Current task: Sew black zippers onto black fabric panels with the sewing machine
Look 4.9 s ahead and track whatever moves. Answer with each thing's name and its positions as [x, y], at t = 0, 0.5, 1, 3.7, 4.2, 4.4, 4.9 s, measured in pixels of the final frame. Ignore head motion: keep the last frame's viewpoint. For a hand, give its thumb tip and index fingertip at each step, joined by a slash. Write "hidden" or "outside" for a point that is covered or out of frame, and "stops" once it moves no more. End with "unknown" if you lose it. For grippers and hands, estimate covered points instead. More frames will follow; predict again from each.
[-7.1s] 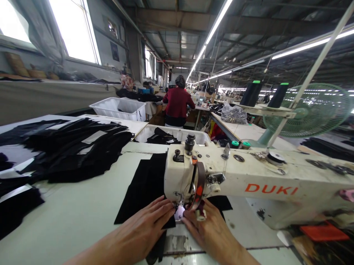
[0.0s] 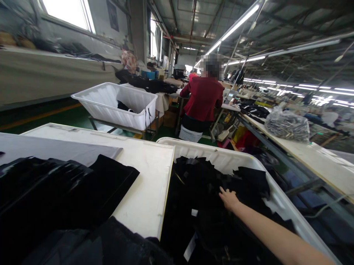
sewn black fabric panel assembly: [218, 227] [224, 236] hidden hidden hidden hidden hidden
right hand: [216, 203]/[213, 194] [205, 213]/[203, 206] unknown

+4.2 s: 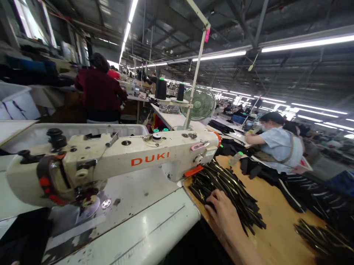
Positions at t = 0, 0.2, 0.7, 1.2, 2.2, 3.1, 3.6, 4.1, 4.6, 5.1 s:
black zipper with gold teeth: hidden [201, 191] outside [75, 261] [74, 260] [79, 250] [78, 252] [79, 249] [80, 247] [83, 248]
right hand: [209, 202]/[208, 203] [204, 196]/[205, 203] [78, 256]/[90, 262] [87, 239]/[71, 236] [84, 240]/[73, 233] [94, 227]/[75, 225] [89, 236]/[73, 232] [94, 230]/[76, 226] [97, 227]/[76, 223] [99, 226]/[80, 219]

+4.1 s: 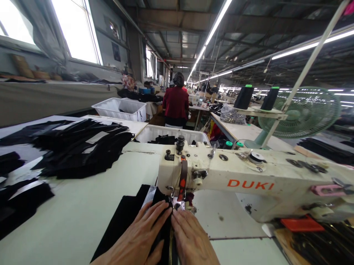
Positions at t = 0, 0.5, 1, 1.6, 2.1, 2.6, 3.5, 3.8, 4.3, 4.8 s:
black fabric panel with gold ring and white label: [136, 230] [135, 228] [137, 231] [131, 242] [125, 253] outside outside [129, 252] [134, 236] [138, 224]
black zipper with gold teeth: [172, 243] [172, 241] [173, 243] [178, 261] outside outside outside [173, 253] [172, 234] [174, 229]
left hand: [157, 236]/[175, 212] [158, 234]/[173, 209] [160, 229]/[174, 208] [125, 264]/[135, 260] outside/[149, 263] outside outside unknown
right hand: [179, 229]/[169, 216] [182, 228]/[170, 213] [182, 228]/[171, 210] outside outside outside unknown

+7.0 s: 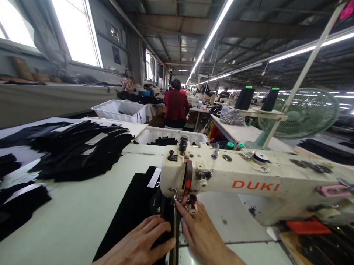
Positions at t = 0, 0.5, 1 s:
black fabric panel with gold ring and white label: [140, 217] [142, 205] [144, 194]
black zipper with gold teeth: [175, 225] [175, 216] [175, 207]
left hand: [168, 262]/[184, 244] outside/[181, 225] [159, 262]/[177, 215]
right hand: [184, 220]/[175, 203] [187, 227]/[173, 218] [186, 228]/[172, 213]

